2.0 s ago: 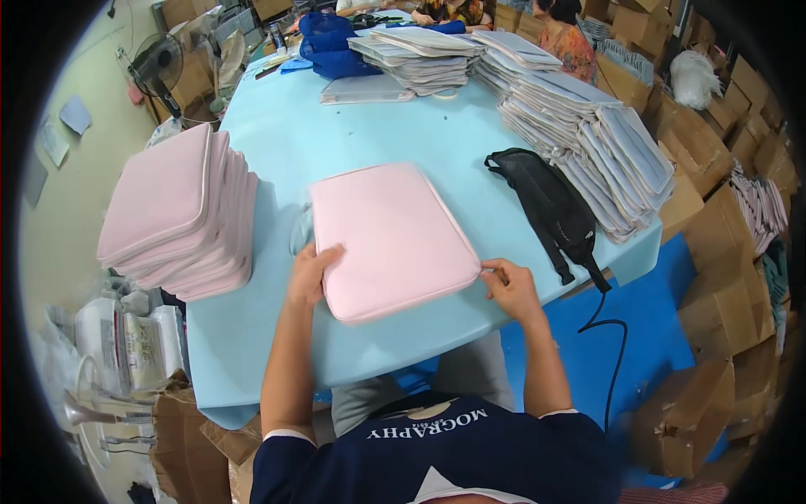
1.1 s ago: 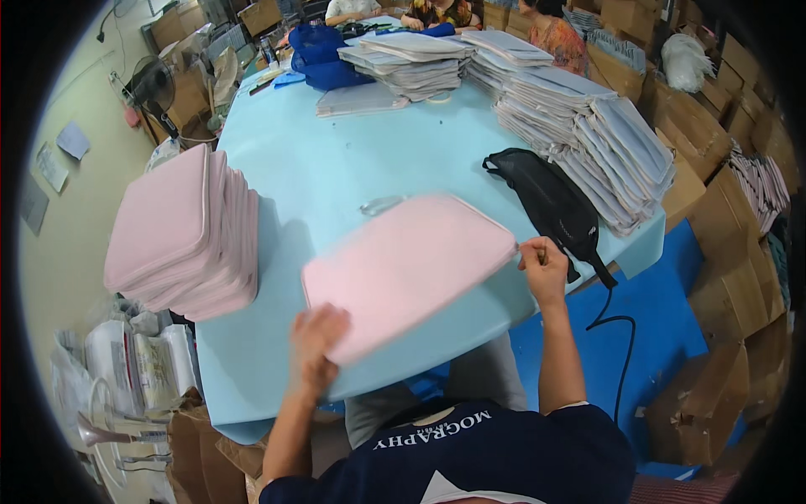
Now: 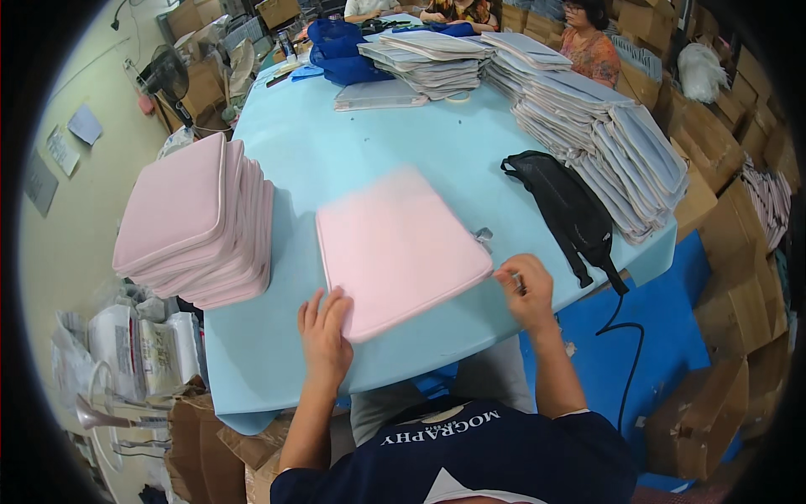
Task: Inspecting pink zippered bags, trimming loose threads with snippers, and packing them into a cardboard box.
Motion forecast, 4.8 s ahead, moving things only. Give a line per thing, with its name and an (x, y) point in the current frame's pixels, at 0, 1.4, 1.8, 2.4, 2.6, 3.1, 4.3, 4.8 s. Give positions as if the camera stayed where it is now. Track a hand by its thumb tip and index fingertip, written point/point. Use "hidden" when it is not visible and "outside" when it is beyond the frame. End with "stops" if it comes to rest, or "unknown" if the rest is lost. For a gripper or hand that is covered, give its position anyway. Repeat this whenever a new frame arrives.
pink zippered bag: (398, 255) (368, 262) (370, 264) (371, 252) (373, 255) (349, 222) (430, 254) (408, 240)
thread snippers: (519, 283) (476, 312) (469, 314) (452, 317) (446, 313) hidden (540, 228) (509, 264)
left hand: (349, 330)/(356, 306) (388, 329)/(397, 299) (387, 335)/(394, 300) (382, 322)/(376, 290) (383, 323)/(380, 290) (304, 304)/(296, 279) (313, 250)/(311, 245) (424, 283)/(423, 278)
right hand: (498, 270)/(508, 271) (445, 304)/(461, 298) (443, 303)/(459, 300) (431, 312)/(429, 301) (422, 315)/(428, 312) (492, 261)/(486, 254) (523, 226)/(518, 237) (491, 249)/(489, 259)

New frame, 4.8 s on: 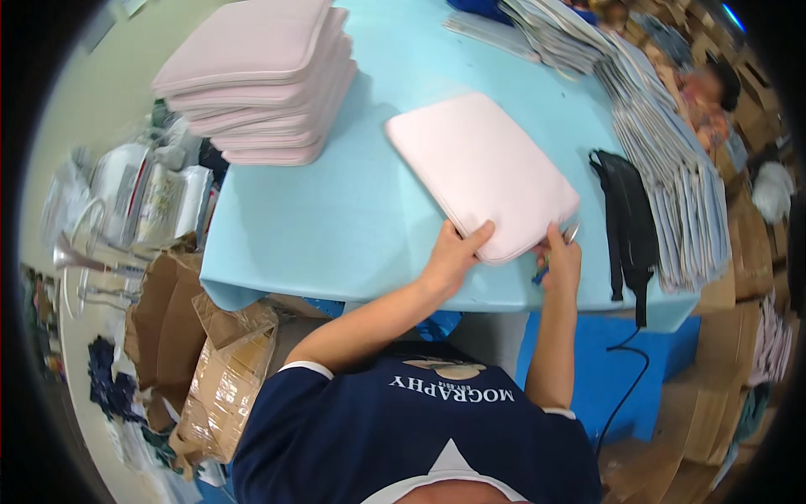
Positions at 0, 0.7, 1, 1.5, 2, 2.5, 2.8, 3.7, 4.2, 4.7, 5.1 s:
pink zippered bag: (484, 174) (468, 182) (472, 194) (469, 194) (479, 199) stops
thread snippers: (563, 244) (518, 243) (496, 242) (453, 240) (468, 255) (450, 265) (444, 263) (443, 265) (430, 265) (416, 260) (416, 261)
left hand: (488, 222)/(483, 217) (496, 271)/(493, 253) (446, 266)/(452, 258) (388, 228)/(393, 223) (412, 244)/(413, 240) (417, 250)/(423, 246) (419, 249)/(421, 245) (395, 261)/(395, 249) (398, 243)/(398, 240) unknown
right hand: (554, 222)/(546, 230) (569, 209)/(566, 215) (586, 190)/(587, 187) (450, 249)/(452, 232) (475, 268)/(476, 236) (458, 278)/(465, 252) (454, 278)/(459, 255) (453, 278)/(456, 256) (440, 277)/(443, 253) (428, 276)/(433, 251) (429, 276)/(431, 250)

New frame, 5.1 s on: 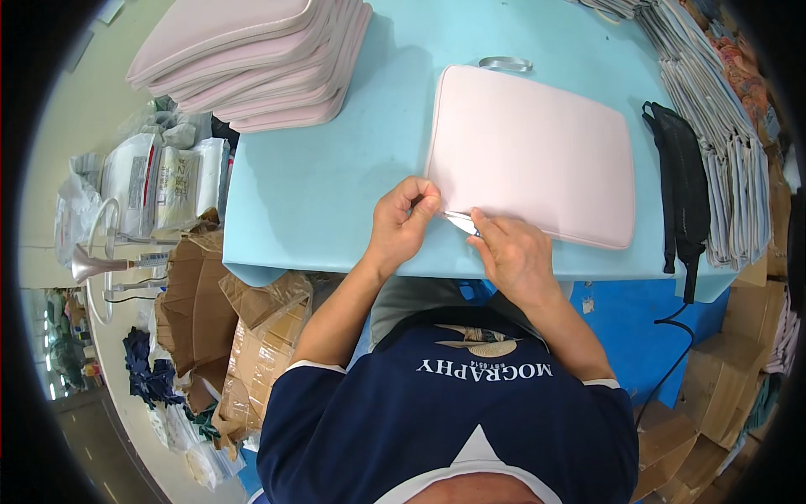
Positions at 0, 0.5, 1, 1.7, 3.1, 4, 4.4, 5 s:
pink zippered bag: (533, 154) (534, 153) (533, 154) (525, 153) (540, 158) (517, 20) (517, 102) (511, 134)
thread snippers: (463, 224) (511, 220) (509, 219) (463, 209) (582, 235) (683, 206) (633, 212) (624, 210)
left hand: (438, 198)/(438, 200) (396, 224)/(399, 222) (419, 213)/(428, 186) (422, 216)/(424, 187) (421, 215)/(424, 188) (449, 71)/(460, 54) (440, 111)/(461, 106) (441, 152)/(461, 160)
right hand: (478, 241)/(480, 212) (520, 238)/(524, 213) (528, 228)/(529, 223) (484, 217)/(497, 214) (602, 242)/(605, 239) (674, 188)/(665, 173) (633, 194)/(624, 179) (611, 197)/(613, 188)

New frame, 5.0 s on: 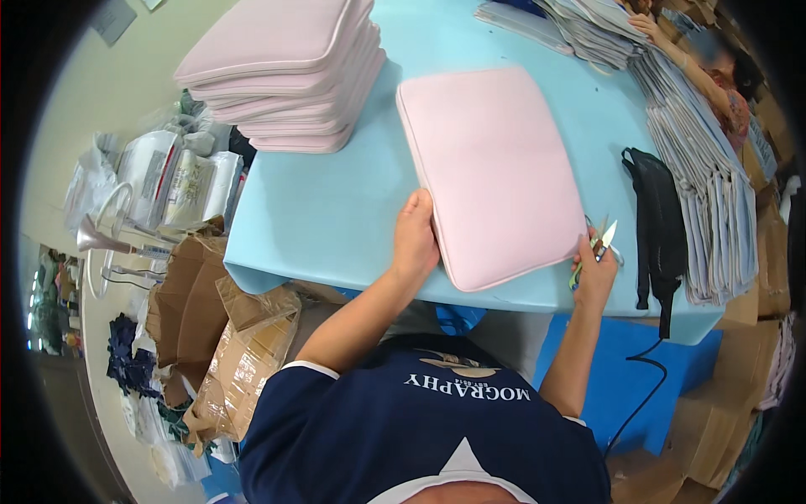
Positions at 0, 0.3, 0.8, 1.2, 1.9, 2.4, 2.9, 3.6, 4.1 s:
pink zippered bag: (491, 176) (492, 178) (490, 192) (490, 208) (515, 184) (543, 226) (310, 20) (255, 29) (259, 27)
thread snippers: (597, 249) (597, 248) (595, 248) (604, 245) (679, 214) (727, 237) (655, 217) (582, 204) (572, 214)
left hand: (426, 187)/(443, 196) (423, 191)/(442, 199) (440, 226)/(443, 230) (410, 271)/(420, 244) (447, 254)/(473, 190) (443, 227)/(453, 200) (224, 53)/(232, 46) (227, 42)/(160, 83) (340, 182)/(312, 156)
right hand: (584, 237)/(588, 229) (584, 237)/(587, 229) (584, 237)/(591, 228) (593, 235)/(597, 232) (638, 204)/(645, 196) (701, 212)/(705, 202) (603, 196)/(595, 196) (580, 203)/(577, 207) (582, 209)/(589, 203)

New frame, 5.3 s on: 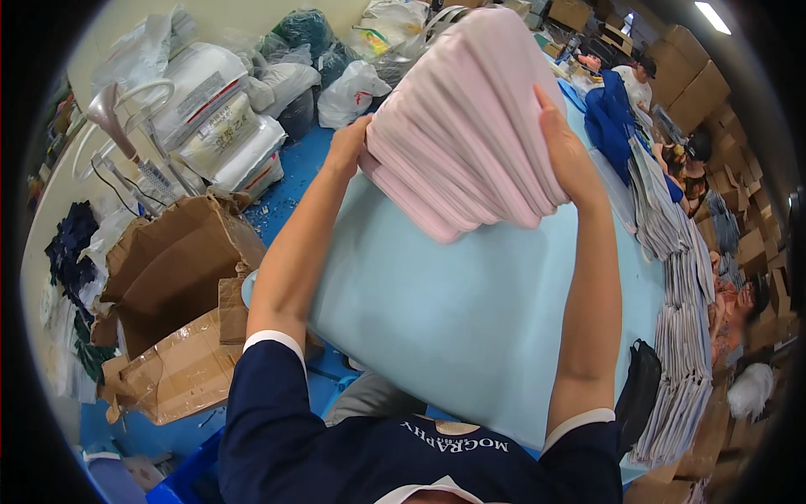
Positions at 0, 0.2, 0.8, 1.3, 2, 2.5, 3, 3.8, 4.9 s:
pink zippered bag: (519, 88) (602, 159) (651, 266) (672, 259) (626, 245) (660, 253) (648, 263) (692, 266) hidden
stack of pink zippered bags: (463, 132) (509, 152) (569, 204) (586, 203) (556, 187) (576, 196) (560, 208) (609, 211) (598, 221)
left hand: (371, 118)/(375, 129) (412, 97)/(409, 112) (498, 113)/(494, 93) (515, 179)/(515, 121) (494, 90)/(512, 96) (485, 98)/(516, 105) (534, 85)/(550, 94) (532, 212)/(544, 109) (576, 214)/(564, 147)
right hand: (545, 111)/(536, 92) (603, 198)/(589, 175) (642, 280)/(631, 254) (585, 271)/(652, 248) (649, 217)/(611, 194) (656, 246)/(630, 218) (656, 226)/(631, 207) (614, 321)/(661, 268) (676, 280)/(671, 273)

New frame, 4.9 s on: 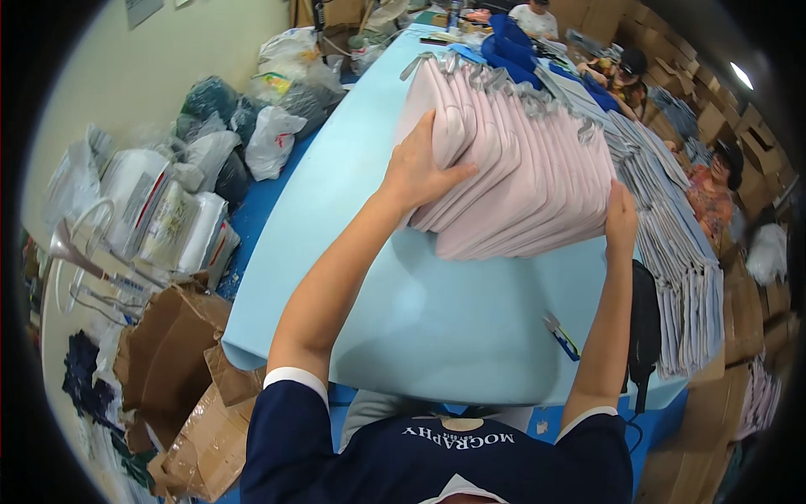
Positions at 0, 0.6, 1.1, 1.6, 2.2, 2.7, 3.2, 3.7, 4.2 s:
thread snippers: (560, 336) (568, 327) (582, 324) (570, 268) (531, 158) stops
stack of pink zippered bags: (506, 164) (528, 191) (524, 198) (507, 181) (496, 182) stops
left hand: (473, 168)/(436, 110) (509, 143)/(505, 137) (490, 133)/(482, 135) (486, 137)/(483, 148) (496, 140)/(490, 147) (501, 144)/(492, 146) (489, 135)/(486, 146) (491, 156)/(498, 142) (491, 148)/(489, 148)
right hand: (623, 186)/(617, 182) (568, 319)/(578, 316) (558, 335)/(570, 329) (589, 250)/(588, 234) (523, 177)/(535, 175) stops

